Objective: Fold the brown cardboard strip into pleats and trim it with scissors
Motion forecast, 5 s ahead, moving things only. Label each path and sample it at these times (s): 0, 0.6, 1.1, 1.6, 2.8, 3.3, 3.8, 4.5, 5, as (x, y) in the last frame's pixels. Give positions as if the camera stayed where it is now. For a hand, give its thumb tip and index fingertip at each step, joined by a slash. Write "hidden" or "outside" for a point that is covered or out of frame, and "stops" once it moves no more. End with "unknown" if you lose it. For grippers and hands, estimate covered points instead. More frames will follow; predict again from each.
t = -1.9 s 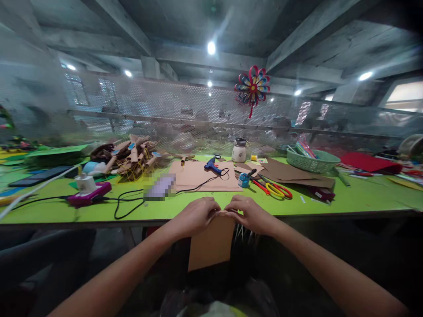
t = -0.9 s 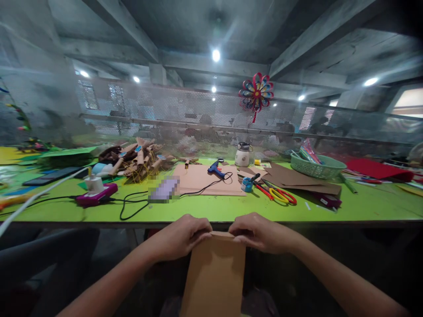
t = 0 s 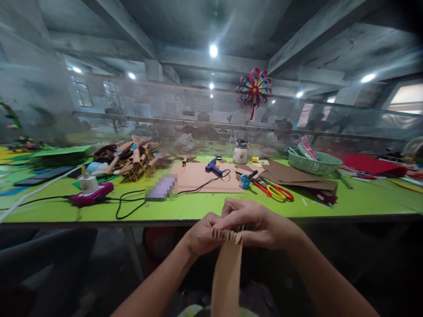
brown cardboard strip: (227, 269) (221, 243) (222, 243) (224, 243) (224, 242) (225, 243) (226, 241) (230, 230) (230, 251)
left hand: (233, 240)/(224, 244) (211, 196)/(213, 197) (216, 208)/(216, 210) (214, 210)/(216, 209) (211, 212)/(214, 215) (209, 215)/(215, 213) (213, 210)/(211, 216) (226, 206)/(215, 214) (223, 207)/(220, 213)
right hand: (237, 249)/(216, 236) (225, 215)/(227, 214) (223, 210)/(222, 210) (224, 211)/(222, 211) (232, 212)/(232, 216) (232, 216)/(234, 216) (233, 217)/(232, 217) (242, 209)/(231, 205) (243, 207)/(234, 201)

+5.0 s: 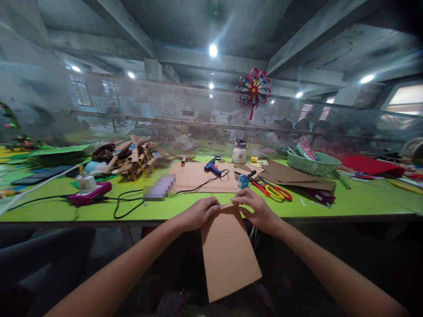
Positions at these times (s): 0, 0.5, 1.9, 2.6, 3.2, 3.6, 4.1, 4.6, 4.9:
brown cardboard strip: (228, 250) (226, 246) (211, 251) (217, 241) (221, 239) (222, 234) (223, 237) stops
left hand: (221, 207)/(218, 213) (215, 217)/(217, 218) (207, 200)/(211, 200) (211, 209)/(211, 211) (217, 210)/(217, 210) (213, 209)/(214, 212) (209, 210)/(209, 212) (206, 213)/(208, 217) (203, 213)/(208, 216)
right hand: (241, 206)/(232, 201) (237, 212)/(237, 216) (229, 211)/(231, 210) (227, 210)/(226, 210) (221, 210)/(222, 211) (225, 209)/(226, 211) (231, 210)/(231, 212) (236, 213)/(233, 214) (237, 213)/(234, 216)

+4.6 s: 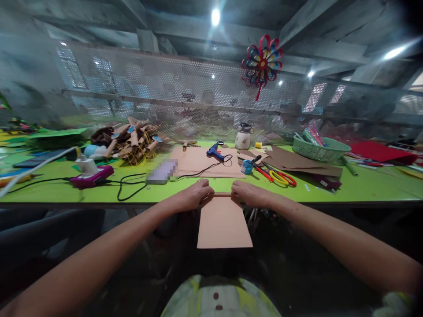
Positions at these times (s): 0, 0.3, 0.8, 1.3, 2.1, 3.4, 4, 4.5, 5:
brown cardboard strip: (224, 221) (223, 222) (223, 223) (226, 224) (226, 215) (232, 248) (244, 254) (224, 231) (219, 218)
left hand: (208, 197)/(210, 201) (205, 197)/(210, 200) (207, 200)/(209, 203) (218, 195)/(214, 195) (223, 200)/(219, 205) (212, 211)/(212, 217) unknown
right hand: (238, 197)/(235, 198) (239, 197)/(236, 200) (236, 203)/(237, 202) (237, 209)/(235, 204) (233, 203)/(231, 205) (246, 208)/(241, 213) (252, 249)/(229, 231) (236, 206)/(237, 202) (227, 194)/(226, 194)

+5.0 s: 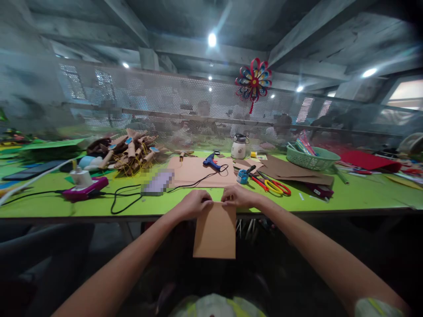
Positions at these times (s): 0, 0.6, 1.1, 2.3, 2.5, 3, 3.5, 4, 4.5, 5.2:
brown cardboard strip: (215, 231) (218, 231) (219, 227) (219, 228) (219, 229) (215, 231) (216, 230) (217, 232) (218, 239) (217, 236)
right hand: (223, 205)/(222, 205) (222, 204)/(221, 206) (224, 204)/(222, 207) (235, 208)/(233, 210) (235, 208)/(233, 210) (233, 209)/(232, 211) (232, 213)/(232, 213) (234, 209)/(231, 206) (233, 206)/(226, 204) (234, 206)/(233, 209)

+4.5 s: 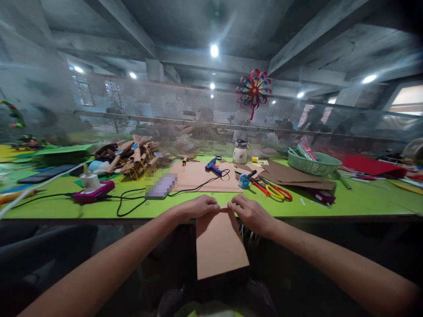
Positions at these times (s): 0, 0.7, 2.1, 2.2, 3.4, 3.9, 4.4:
brown cardboard strip: (220, 242) (219, 238) (213, 245) (213, 245) (219, 243) (229, 252) (215, 237)
left hand: (224, 209)/(215, 214) (218, 214)/(217, 215) (210, 227)/(209, 235) (210, 228)/(208, 236) (209, 228)/(209, 236) (227, 243)/(222, 246) (209, 198)/(214, 201)
right hand: (235, 210)/(228, 207) (236, 209)/(234, 212) (229, 225)/(227, 230) (230, 227)/(228, 231) (235, 234)/(225, 226) (232, 264)/(210, 239) (229, 212)/(228, 211)

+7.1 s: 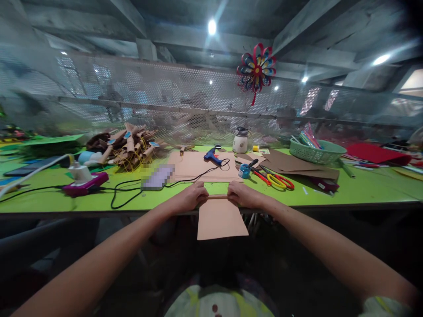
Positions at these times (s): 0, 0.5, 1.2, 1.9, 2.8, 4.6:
brown cardboard strip: (221, 217) (222, 219) (222, 220) (226, 224) (225, 236) (208, 244)
left hand: (207, 197)/(207, 200) (203, 200)/(205, 202) (211, 198)/(205, 204) (216, 203)/(211, 202) (215, 209)/(214, 212) unknown
right hand: (230, 197)/(232, 199) (233, 199)/(232, 200) (236, 205)/(234, 205) (236, 203)/(230, 199) (226, 210)/(229, 210) (223, 210)/(224, 211)

